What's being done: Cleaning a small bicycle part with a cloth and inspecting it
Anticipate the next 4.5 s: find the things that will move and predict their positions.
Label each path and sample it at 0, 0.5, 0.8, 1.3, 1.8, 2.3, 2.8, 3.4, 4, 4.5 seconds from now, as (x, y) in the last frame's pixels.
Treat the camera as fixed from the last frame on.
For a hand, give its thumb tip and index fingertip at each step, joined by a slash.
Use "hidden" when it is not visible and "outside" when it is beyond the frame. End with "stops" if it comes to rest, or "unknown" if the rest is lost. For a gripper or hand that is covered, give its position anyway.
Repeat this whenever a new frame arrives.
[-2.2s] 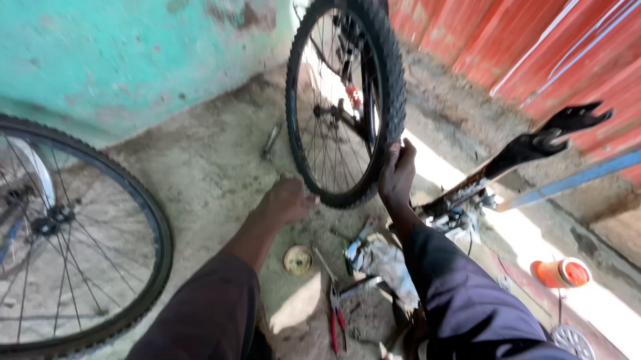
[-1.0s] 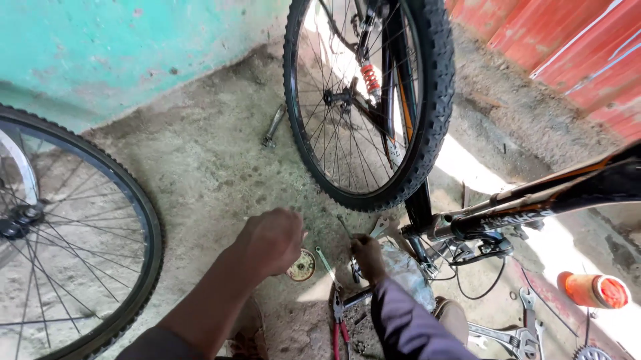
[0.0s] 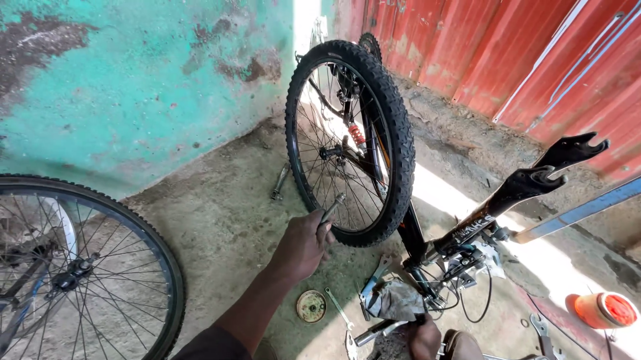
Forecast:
metal wheel axle: (329, 213) (329, 214) (348, 218) (383, 225) (360, 219) (308, 184) (277, 178) (343, 192) (271, 175) (319, 216)
dirty blue cloth: (396, 301) (374, 307) (406, 330) (411, 305) (394, 282) (358, 262) (340, 257) (380, 271) (326, 244) (435, 301)
left hand: (331, 227)/(337, 223) (328, 222)/(333, 233) (350, 234)/(357, 262) (375, 229)/(380, 247) (363, 224)/(354, 232) (305, 196)/(320, 211) (271, 184)/(288, 203) (338, 208)/(350, 214) (270, 185)/(284, 190) (329, 214)/(326, 213)
right hand: (413, 321)/(414, 316) (388, 281)/(389, 255) (438, 257)/(417, 234) (408, 237)/(411, 250) (404, 231)/(400, 224) (403, 226)/(399, 220) (377, 246)/(371, 247) (386, 250)/(381, 221) (340, 275)/(331, 265) (409, 211)/(402, 216)

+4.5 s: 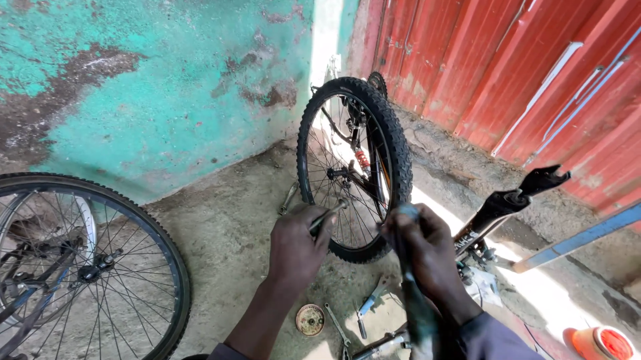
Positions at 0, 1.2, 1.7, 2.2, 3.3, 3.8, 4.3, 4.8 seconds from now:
metal wheel axle: (324, 218) (347, 230) (346, 236) (359, 238) (375, 248) (371, 239) (364, 252) (372, 262)
dirty blue cloth: (417, 290) (378, 277) (376, 284) (385, 255) (404, 305) (382, 262) (394, 304) (408, 310)
left hand: (332, 215)/(330, 216) (353, 235)/(355, 230) (357, 235)/(358, 237) (353, 232)/(356, 262) (362, 251)/(367, 249) (364, 243)/(351, 268) (357, 245)/(352, 273) (363, 268)/(362, 263)
right hand: (399, 216)/(394, 220) (378, 220)/(385, 217) (379, 225)/(374, 206) (380, 231)/(372, 226) (380, 226)/(383, 244) (383, 221)/(377, 233) (372, 228)/(373, 239) (373, 233)/(370, 253)

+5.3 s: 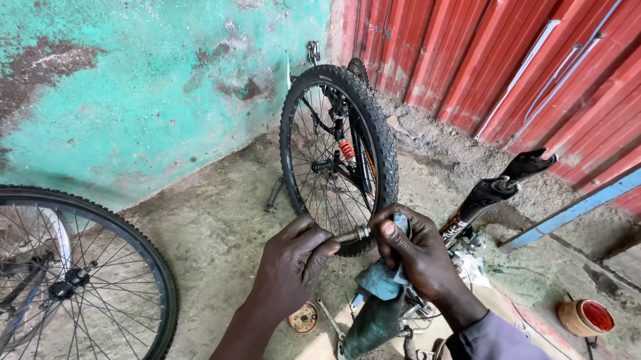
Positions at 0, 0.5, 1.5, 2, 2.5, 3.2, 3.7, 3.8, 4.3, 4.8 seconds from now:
metal wheel axle: (343, 238) (338, 240) (344, 237) (349, 243) (352, 246) (345, 238) (357, 258) (347, 249) (338, 246) (336, 245)
dirty blue cloth: (380, 298) (385, 295) (371, 286) (365, 285) (375, 304) (353, 285) (389, 315) (391, 305) (382, 308) (382, 304)
left hand: (335, 242)/(333, 250) (340, 246)/(337, 234) (337, 240)/(333, 252) (339, 245)/(337, 270) (349, 256)/(348, 258) (343, 241)/(328, 262) (359, 269)/(344, 267) (344, 255)/(335, 255) (339, 250)/(334, 245) (339, 247)/(335, 244)
right hand: (382, 225)/(371, 228) (370, 242)/(367, 228) (371, 230)/(365, 217) (365, 230)/(366, 240) (362, 226)/(366, 229) (362, 226)/(359, 226) (373, 217)/(368, 216) (383, 209)/(376, 213) (383, 233)/(369, 230) (369, 246)/(368, 232)

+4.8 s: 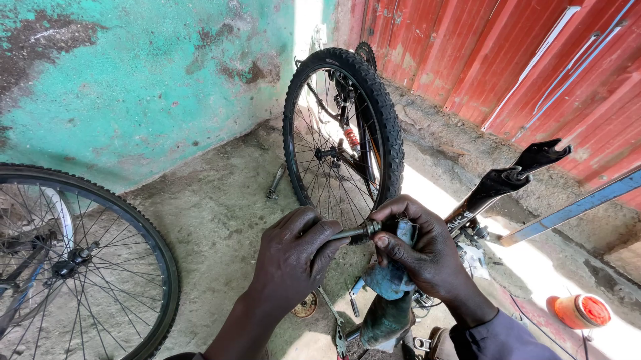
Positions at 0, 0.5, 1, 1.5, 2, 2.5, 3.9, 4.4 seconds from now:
metal wheel axle: (343, 234) (344, 234) (345, 203) (333, 196) (347, 197) (332, 178) (343, 234) (339, 225)
dirty blue cloth: (388, 295) (387, 291) (366, 293) (366, 272) (364, 280) (350, 247) (353, 252) (350, 258)
left hand: (346, 236)/(342, 233) (346, 235)/(341, 230) (344, 234)/(336, 209) (349, 233)/(346, 216) (334, 224)/(328, 214) (329, 214)/(330, 210) (337, 239)/(346, 230) (342, 223)/(344, 230)
right hand: (376, 236)/(375, 222) (371, 236)/(372, 224) (370, 233)/(380, 224) (347, 239)/(351, 232) (375, 237)/(375, 229) (355, 226)/(352, 212) (373, 240)/(369, 232) (379, 236)/(381, 246)

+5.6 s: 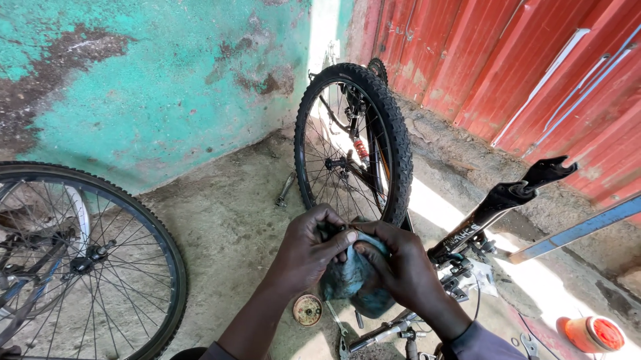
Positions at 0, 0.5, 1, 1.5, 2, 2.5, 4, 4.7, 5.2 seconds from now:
metal wheel axle: (347, 229) hidden hidden hidden hidden (371, 242) (369, 237) hidden hidden
dirty blue cloth: (356, 275) (355, 271) (354, 269) (356, 271) (361, 271) (384, 304) (378, 298) (378, 288) (389, 321)
left hand: (350, 237)/(341, 233) (346, 221)/(335, 254) (345, 222)/(339, 252) (342, 222)/(330, 256) (356, 228)/(354, 252) (372, 249)/(358, 252) (361, 231)/(352, 251) (361, 228)/(357, 249) (381, 254)/(369, 263)
right hand: (356, 244)/(348, 228) (349, 256)/(354, 239) (355, 250)/(349, 238) (358, 252)/(354, 243) (366, 251)/(360, 237) (376, 253)/(372, 247) (372, 251)/(373, 246) (382, 257)/(368, 243) (389, 257)/(378, 254)

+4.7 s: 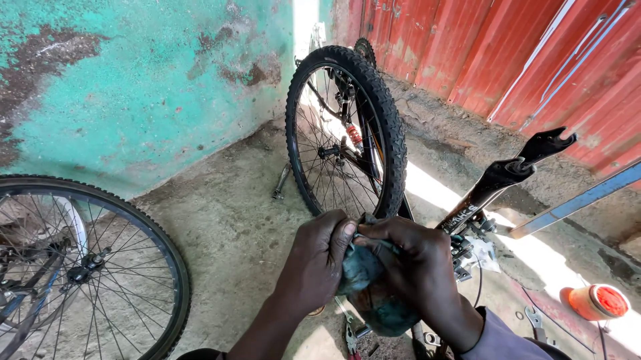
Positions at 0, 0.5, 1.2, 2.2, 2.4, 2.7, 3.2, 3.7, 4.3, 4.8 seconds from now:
metal wheel axle: hidden hidden (303, 210) (345, 225) (354, 227) (375, 236) (385, 246) (365, 204) (387, 229) (393, 237)
dirty blue cloth: (373, 282) (387, 314) (388, 242) (381, 275) (376, 263) (376, 260) (384, 266) (375, 273) (375, 275) (377, 269)
left hand: (352, 221)/(349, 243) (373, 248)/(361, 257) (285, 204)/(309, 207) (319, 207)/(339, 218) (320, 211)/(340, 208) (336, 212)/(356, 220) (346, 213)/(347, 238) (337, 206)/(359, 202) (351, 207)/(370, 202) (356, 208)/(373, 203)
right hand: (376, 249)/(359, 236) (383, 248)/(372, 246) (461, 209)/(451, 215) (368, 232)/(362, 208) (372, 224)/(372, 217) (368, 224)/(372, 214) (369, 227)/(369, 223) (366, 220)/(367, 214) (367, 221)/(371, 216) (375, 220)/(380, 214)

